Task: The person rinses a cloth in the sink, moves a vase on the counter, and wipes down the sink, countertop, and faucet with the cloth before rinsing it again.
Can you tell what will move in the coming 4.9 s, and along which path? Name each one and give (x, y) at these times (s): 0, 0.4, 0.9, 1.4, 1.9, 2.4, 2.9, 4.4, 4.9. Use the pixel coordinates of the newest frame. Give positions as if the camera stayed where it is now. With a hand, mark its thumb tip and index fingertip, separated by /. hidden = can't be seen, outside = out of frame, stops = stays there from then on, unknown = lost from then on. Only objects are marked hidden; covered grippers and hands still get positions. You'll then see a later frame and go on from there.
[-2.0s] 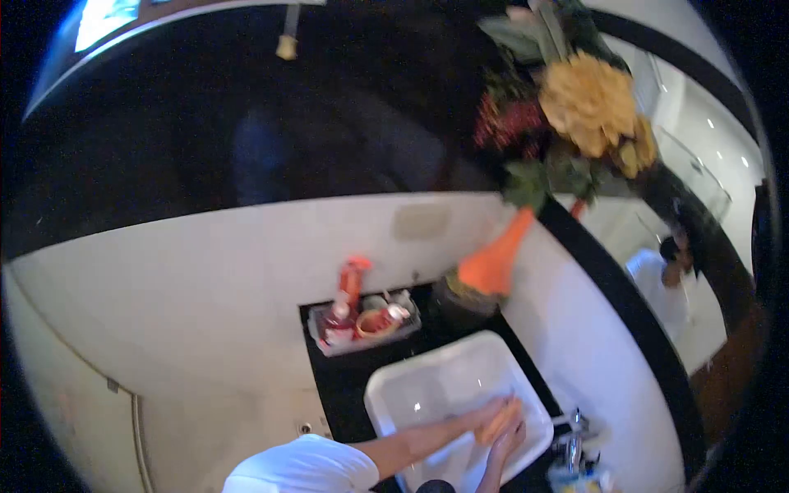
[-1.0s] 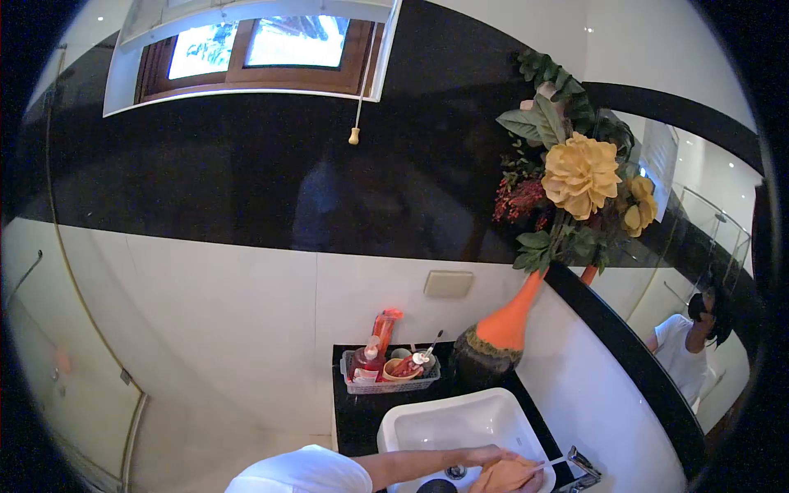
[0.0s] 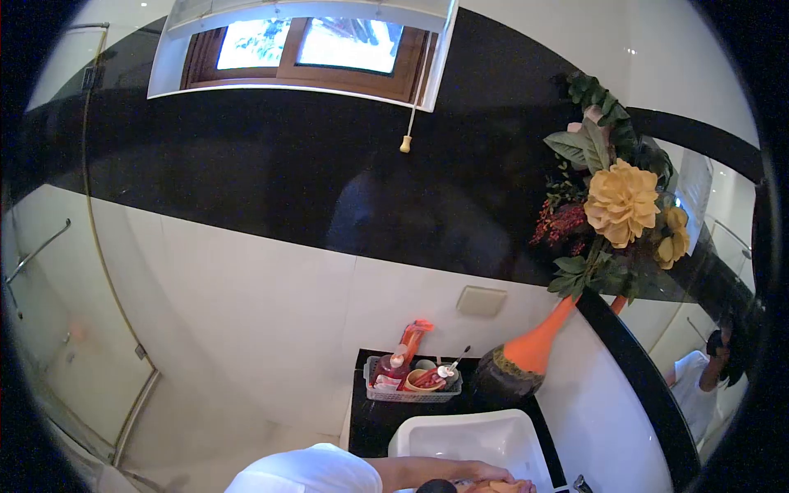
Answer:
orange cloth: (499, 487) hidden hidden hidden (504, 491) outside (496, 478) (451, 472) outside
left hand: (512, 477)/(510, 489) (515, 483)/outside (511, 483)/outside (507, 491)/outside (513, 483)/(507, 492) (510, 471)/(511, 481) (502, 472)/(505, 483) (469, 467)/(460, 463) (517, 484)/(514, 492)
right hand: (513, 485)/(512, 485) (517, 485)/(515, 490) (515, 479)/(515, 481) (514, 475)/(509, 483) (530, 485)/(530, 485) (511, 491)/(515, 487) (488, 479)/(489, 482) (456, 480)/(454, 477) (519, 488)/(516, 491)

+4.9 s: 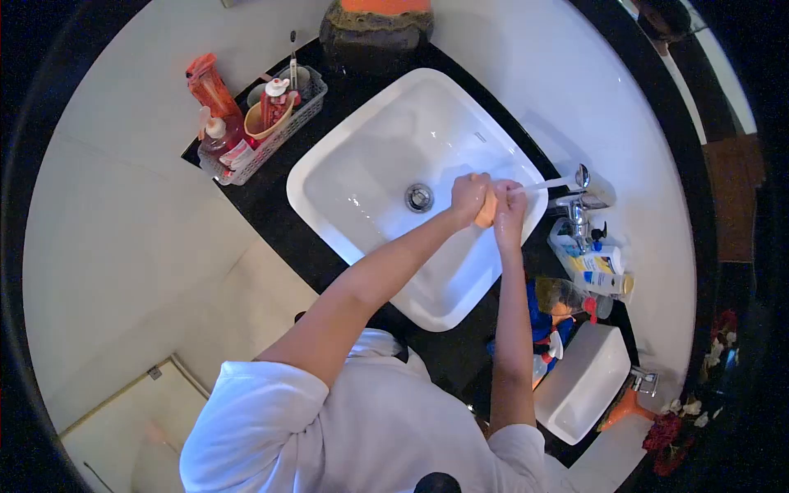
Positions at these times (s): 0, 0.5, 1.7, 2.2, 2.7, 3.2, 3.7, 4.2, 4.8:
orange cloth: (487, 207) (366, 176) (443, 207) (463, 217) (463, 208) (460, 226) (486, 197) (474, 197) (494, 193)
left hand: (489, 175)/(491, 184) (360, 150)/(372, 160) (451, 192)/(446, 190) (467, 211)/(464, 204) (467, 213)/(463, 205) (468, 213)/(465, 210) (501, 174)/(498, 183) (480, 170)/(490, 184) (501, 180)/(495, 182)
right hand: (497, 183)/(493, 183) (376, 155)/(375, 166) (523, 177)/(502, 167) (485, 129)/(475, 121) (353, 176)/(342, 166) (480, 183)/(464, 177) (509, 184)/(501, 185) (490, 168)/(486, 181) (499, 180)/(489, 175)

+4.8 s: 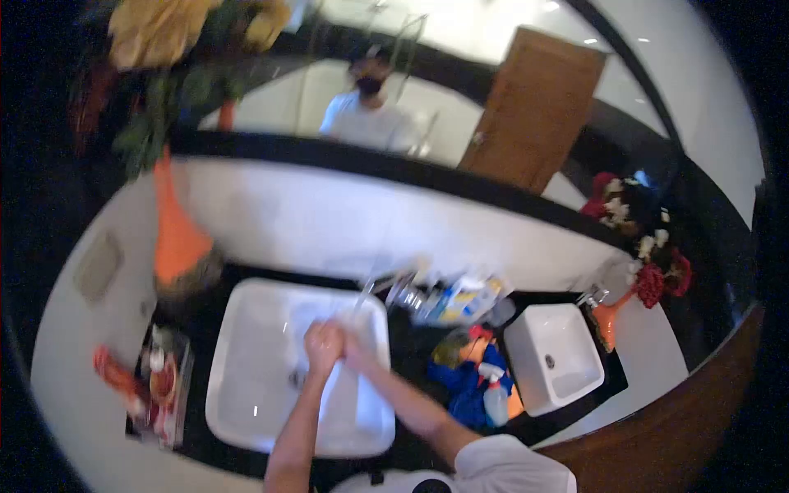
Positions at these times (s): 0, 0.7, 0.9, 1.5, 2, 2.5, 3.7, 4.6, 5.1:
orange cloth: (339, 338) (331, 342) (340, 341) (334, 340) (330, 339) (357, 412) (354, 346) (306, 357) (321, 339)
chrome faucet handle: (407, 295) (407, 295) (407, 295) (407, 295) (407, 295) (407, 295) (415, 298) (403, 310) (403, 310)
left hand: (333, 328)/(332, 332) (318, 320)/(324, 327) (333, 319)/(328, 325) (328, 318)/(340, 325) (314, 321)/(321, 327) (360, 398)/(355, 396) (363, 317)/(350, 328) (295, 330)/(311, 336) (321, 315)/(318, 324)
right hand: (336, 325)/(328, 328) (323, 332)/(333, 326) (327, 326)/(331, 325) (332, 322)/(338, 321) (324, 334)/(333, 328) (370, 366)/(354, 359) (392, 325)/(419, 303) (299, 355)/(305, 344) (317, 309)/(303, 318)

